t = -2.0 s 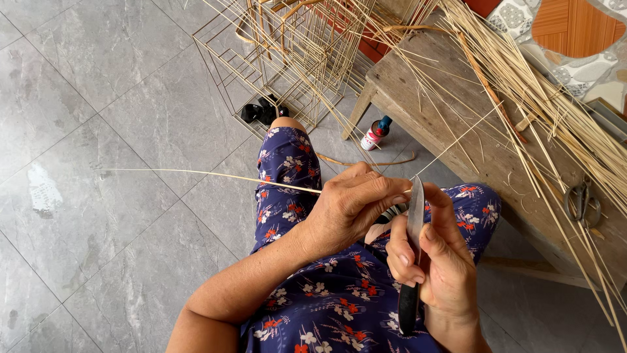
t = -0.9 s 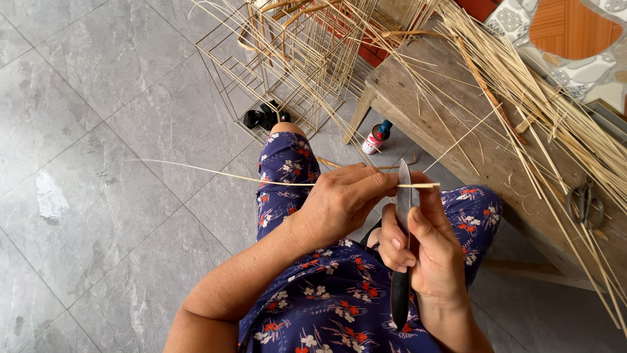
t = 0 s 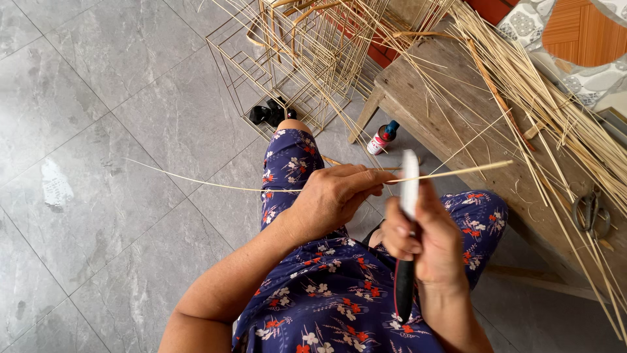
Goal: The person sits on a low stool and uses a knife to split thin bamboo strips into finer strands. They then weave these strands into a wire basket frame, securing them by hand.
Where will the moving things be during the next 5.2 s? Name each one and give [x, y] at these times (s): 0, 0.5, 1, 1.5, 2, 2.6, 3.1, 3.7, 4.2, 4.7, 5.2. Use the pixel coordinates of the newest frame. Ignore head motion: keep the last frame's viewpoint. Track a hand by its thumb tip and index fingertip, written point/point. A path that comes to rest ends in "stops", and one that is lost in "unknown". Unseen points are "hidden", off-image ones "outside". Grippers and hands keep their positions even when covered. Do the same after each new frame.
knife with black and red handle: [407, 231] [393, 225] [381, 221] [353, 220] [384, 199] [372, 198] [377, 197] [409, 175] [543, 166] [465, 105] [398, 66]
long thin bamboo strip: [338, 186] [356, 180] [352, 171] [395, 123] [398, 123] [389, 120] [398, 116] [401, 117] [489, 95] [465, 131] [374, 82]
left hand: [375, 192]/[392, 173] [377, 185]/[387, 171] [384, 172]/[387, 138] [440, 103]/[427, 98] [414, 128]/[407, 124] [419, 117]/[402, 97] [410, 116]/[407, 123] [433, 79]/[432, 59] [457, 87]/[469, 82] [447, 81]/[445, 100] [372, 94]/[379, 90]
right hand: [424, 197]/[399, 174] [411, 195]/[387, 168] [392, 180]/[371, 172] [351, 176]/[348, 188] [392, 154]/[378, 148] [374, 159]/[353, 154] [381, 151]/[358, 146] [422, 125]/[398, 115] [595, 157]/[582, 132] [463, 98]/[477, 66] [396, 63]/[420, 30]

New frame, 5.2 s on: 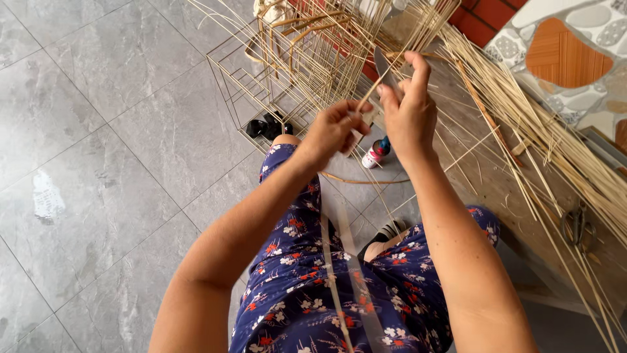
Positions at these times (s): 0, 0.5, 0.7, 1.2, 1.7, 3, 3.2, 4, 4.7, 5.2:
knife with black and red handle: [388, 86] [384, 194] [391, 234] [414, 251] [396, 257] [393, 251] [409, 247] [412, 240] [407, 245] [428, 237]
long thin bamboo strip: [364, 101] [367, 175] [377, 211] [388, 242] [384, 235] [371, 229] [366, 231] [369, 223] [397, 214] [382, 220]
left hand: [364, 113]/[371, 108] [332, 187]/[344, 193] [357, 209]/[366, 223] [349, 253]/[353, 257] [371, 232]/[374, 241] [335, 247]/[353, 224] [319, 249]/[339, 228] [333, 239]/[351, 218] [372, 229]/[385, 211] [329, 241]/[346, 222]
right hand: [386, 83]/[408, 52] [373, 176]/[383, 151] [381, 212]/[391, 188] [411, 236]/[417, 213] [389, 239]/[394, 219] [390, 226]/[388, 211] [403, 220]/[404, 208] [407, 214]/[405, 206] [401, 220]/[402, 209] [425, 210]/[424, 205]

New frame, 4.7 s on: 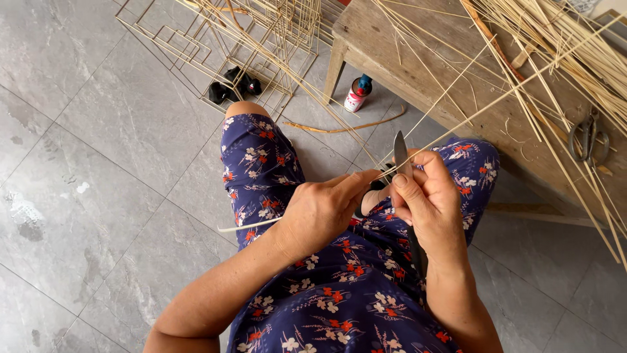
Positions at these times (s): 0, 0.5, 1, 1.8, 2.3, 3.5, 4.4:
knife with black and red handle: [409, 201] [432, 187] [420, 198] [430, 194] [455, 188] [482, 200] [549, 216]
long thin bamboo strip: [392, 170] [377, 179] [396, 171] [390, 178] [383, 183] [335, 170] [387, 131]
left hand: [366, 193]/[377, 170] [322, 214]/[336, 190] [376, 203]/[385, 167] [370, 194]/[384, 177] [325, 213]/[339, 195] [329, 179]/[341, 177] [391, 130]/[397, 130]
right hand: [399, 175]/[398, 162] [424, 158]/[422, 152] [410, 171]/[408, 159] [423, 165]/[420, 158] [456, 153]/[453, 149] [483, 166]/[479, 156] [558, 179]/[557, 184]

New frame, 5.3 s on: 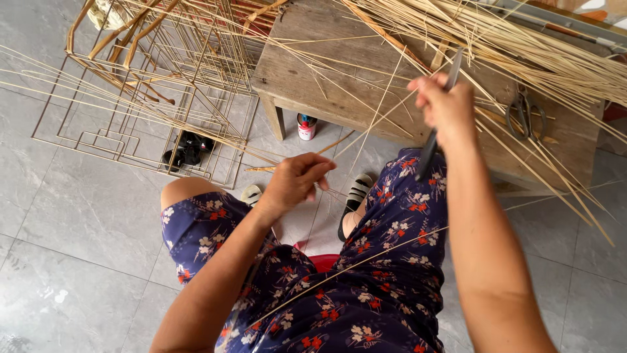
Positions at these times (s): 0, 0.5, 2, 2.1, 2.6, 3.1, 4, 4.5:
knife with black and red handle: [440, 116] [429, 119] [423, 106] stops
dark metal scissors: [523, 114] [523, 114] [416, 143] [399, 135] [395, 142] [443, 132] [477, 115] [477, 115]
long thin bamboo strip: [321, 169] [296, 147] [299, 150] [299, 152] [298, 157] [284, 159] [276, 201] [193, 228]
left hand: [328, 167]/[335, 165] [294, 146]/[303, 149] [298, 147]/[306, 150] [299, 150]/[308, 152] [298, 157]/[306, 158] [286, 154]/[296, 152] [265, 213]/[275, 210] [187, 231]/[201, 231]
right hand: [420, 83]/[413, 90] [387, 102]/[402, 76] [412, 158]/[403, 136] [388, 148]/[383, 132] [388, 154]/[381, 140] [429, 125]/[439, 110] [450, 89]/[441, 95] unknown

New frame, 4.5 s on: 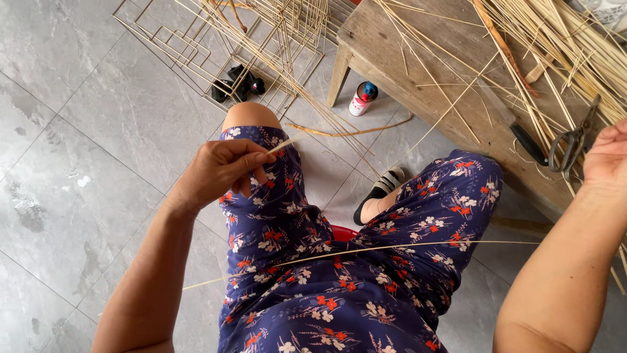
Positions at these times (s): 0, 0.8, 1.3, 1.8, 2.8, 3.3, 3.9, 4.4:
knife with black and red handle: [511, 123] [511, 123] [536, 136] [477, 193] [340, 266] [332, 273] stops
long thin bamboo strip: [266, 154] [286, 117] [254, 118] [238, 146] [255, 269] [249, 277] stops
left hand: [261, 154]/[271, 160] [289, 125]/[292, 125] [275, 126]/[279, 130] [283, 155]/[290, 158] [334, 218]/[339, 203] [339, 223]/[343, 204] stops

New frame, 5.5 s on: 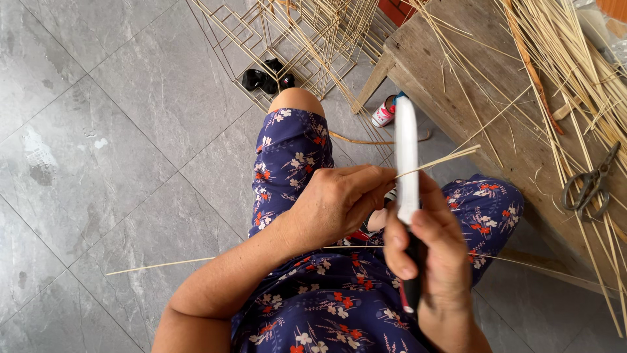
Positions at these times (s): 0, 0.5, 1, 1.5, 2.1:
knife with black and red handle: [408, 206] [397, 198] [396, 206] [351, 211] [403, 183]
long thin bamboo strip: [358, 188] [376, 175] [410, 141] [436, 72] [429, 118]
left hand: [389, 192]/[398, 176] [381, 181]/[388, 161] [432, 145]/[429, 134] [510, 55]/[492, 44] [430, 123]/[422, 127]
right hand: [425, 211]/[413, 166] [412, 202]/[394, 163] [402, 190]/[389, 154] [355, 192]/[337, 166] [413, 165]/[399, 131]

